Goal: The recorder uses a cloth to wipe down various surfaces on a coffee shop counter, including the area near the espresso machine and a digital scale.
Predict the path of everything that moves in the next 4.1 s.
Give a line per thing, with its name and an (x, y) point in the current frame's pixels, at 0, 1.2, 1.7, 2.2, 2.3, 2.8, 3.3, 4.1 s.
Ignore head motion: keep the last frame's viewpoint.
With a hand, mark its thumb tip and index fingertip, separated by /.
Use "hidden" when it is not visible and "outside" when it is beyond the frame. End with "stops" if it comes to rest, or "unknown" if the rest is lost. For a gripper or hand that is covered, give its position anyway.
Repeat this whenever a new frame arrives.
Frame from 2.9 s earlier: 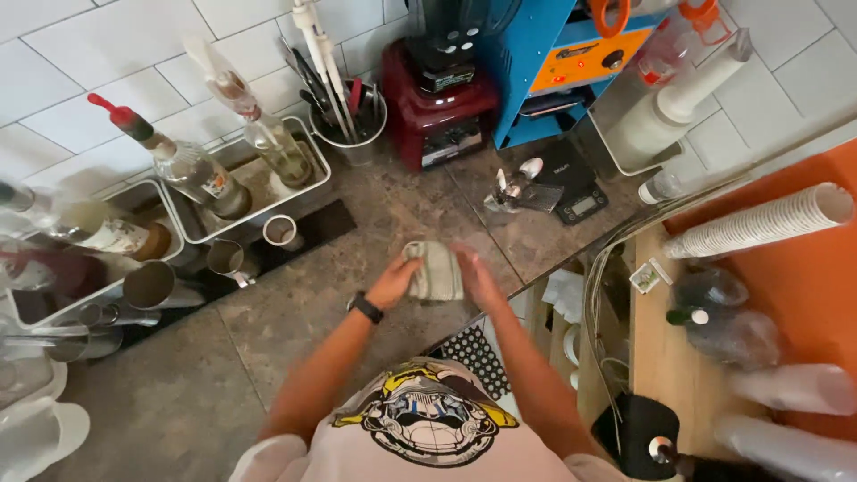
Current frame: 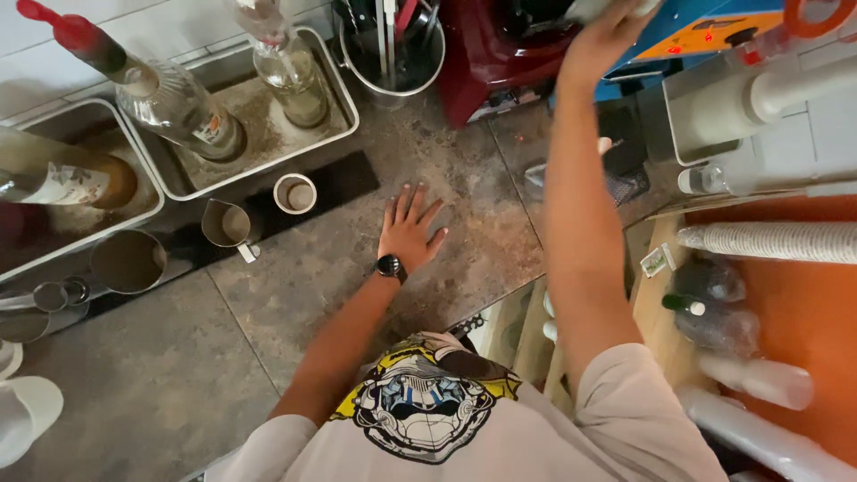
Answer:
green-and-white striped cloth: hidden (552, 69) (535, 98) (515, 106) (529, 106) (549, 103) (547, 132) (475, 184)

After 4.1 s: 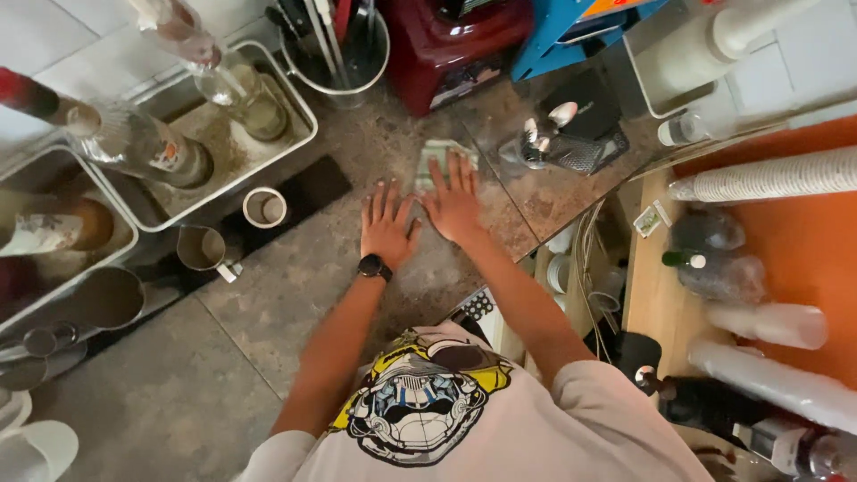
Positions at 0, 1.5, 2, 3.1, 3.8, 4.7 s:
green-and-white striped cloth: (446, 166) (462, 199) (495, 209) (473, 246) (483, 237) (402, 280)
left hand: (418, 219)/(410, 193) (408, 216)/(400, 187) (410, 217)/(402, 189) (352, 287)/(331, 259) stops
right hand: (422, 193)/(431, 160) (439, 224)/(452, 189) (469, 235)/(485, 202) (451, 277)/(456, 239) (455, 261)/(464, 231) (393, 309)/(387, 275)

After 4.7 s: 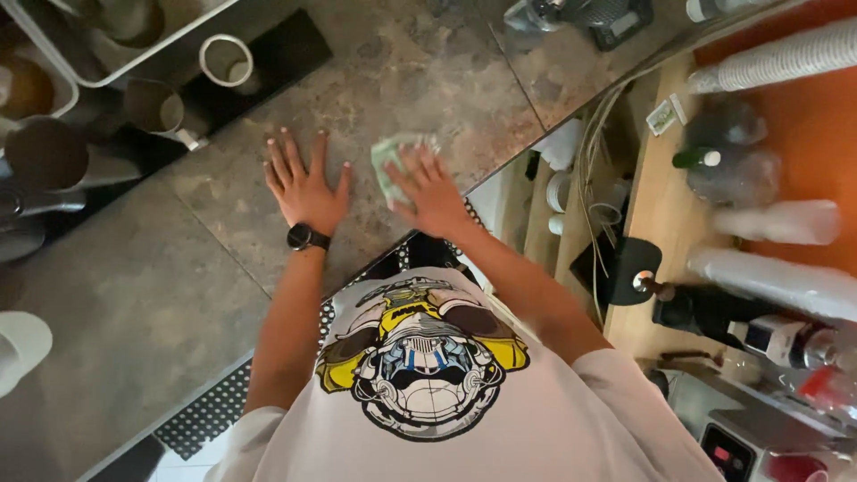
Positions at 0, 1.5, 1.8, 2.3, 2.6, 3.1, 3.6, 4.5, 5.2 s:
green-and-white striped cloth: (406, 165) (433, 164) (548, 103) (500, 118) (466, 98) (530, 100) (451, 156) (544, 102) (570, 92)
right hand: (395, 198)/(390, 158) (425, 207)/(427, 165) (511, 118)/(529, 95) (450, 150)/(466, 109) (426, 129)/(449, 100) (489, 117)/(509, 84) (436, 189)/(431, 156) (509, 123)/(520, 92) (535, 116)/(547, 84)

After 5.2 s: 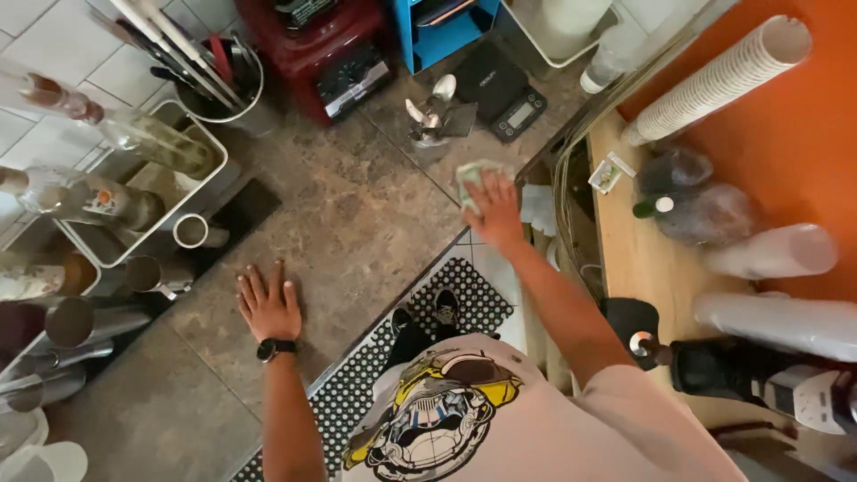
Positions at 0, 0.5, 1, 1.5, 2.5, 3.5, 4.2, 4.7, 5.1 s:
green-and-white striped cloth: (483, 186) (429, 230) (422, 216) (465, 181) (465, 181) (436, 186) (504, 156) (498, 167) (460, 190)
clear cup of spoons and strainer: (433, 120) (433, 120) (433, 120) (433, 120) (303, 138) (292, 152) stops
left hand: (292, 283)/(278, 262) (298, 281)/(281, 260) (294, 279)/(285, 259) (290, 273)/(281, 256) (288, 277)/(274, 259) (296, 278)/(275, 258) (302, 279)/(281, 264) (389, 237)/(366, 213) (382, 240)/(364, 215)
right hand: (460, 212)/(460, 184) (423, 265)/(408, 237) (409, 250)/(402, 217) (452, 165)/(479, 124) (319, 181)/(336, 141) (420, 212)/(419, 186) (479, 178)/(473, 151) (474, 188)/(472, 162) (446, 215)/(442, 185)

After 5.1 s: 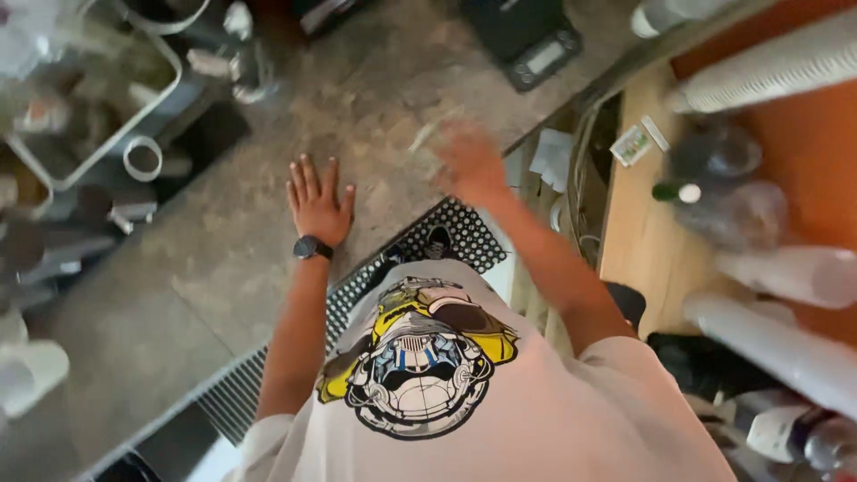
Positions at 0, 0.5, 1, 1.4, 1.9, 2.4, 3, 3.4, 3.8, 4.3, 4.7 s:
green-and-white striped cloth: (445, 143) (381, 186) (313, 192) (354, 185) (357, 214) (247, 282) (223, 252) (337, 208) (254, 276) (346, 205) (314, 226)
left hand: (354, 189)/(334, 158) (356, 202)/(341, 173) (220, 270)/(199, 247) (199, 277)/(171, 255) (196, 277)/(170, 256) (196, 270)/(174, 250) (194, 269)/(166, 250) (201, 266)/(174, 250) (208, 261)/(176, 243) (223, 251)/(219, 240) (242, 234)/(241, 221)
right hand: (428, 169)/(425, 133) (379, 206)/(360, 186) (308, 207)/(312, 191) (338, 194)/(342, 160) (351, 236)/(353, 215) (257, 298)/(232, 279) (223, 270)/(224, 245) (330, 221)/(322, 192) (259, 288)/(235, 271) (336, 216)/(330, 187) (318, 250)/(299, 228)

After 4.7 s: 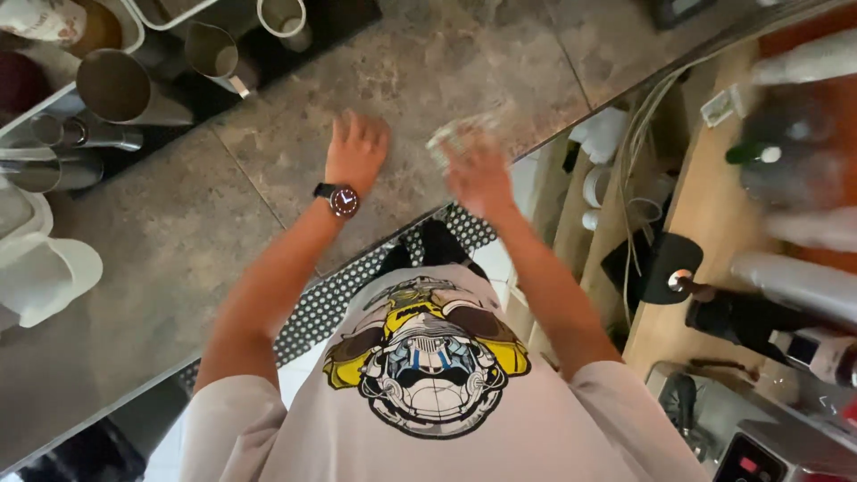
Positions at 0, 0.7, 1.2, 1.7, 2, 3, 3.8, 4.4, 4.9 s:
green-and-white striped cloth: (465, 139) (521, 102) (517, 64) outside (474, 62) outside (557, 47) (512, 71) (499, 103)
left hand: (377, 137)/(378, 123) (408, 105)/(409, 68) (423, 99)/(413, 57) (426, 102)/(416, 58) (424, 105)/(413, 60) (423, 97)/(410, 58) (413, 110)/(402, 76) (346, 192)/(325, 163) (336, 200)/(314, 172)
right hand: (447, 171)/(438, 142) (502, 129)/(498, 96) (500, 93)/(496, 60) (542, 10)/outside (459, 101)/(449, 70) outside (532, 73)/(539, 57) (474, 92)/(488, 58) (462, 124)/(471, 90)

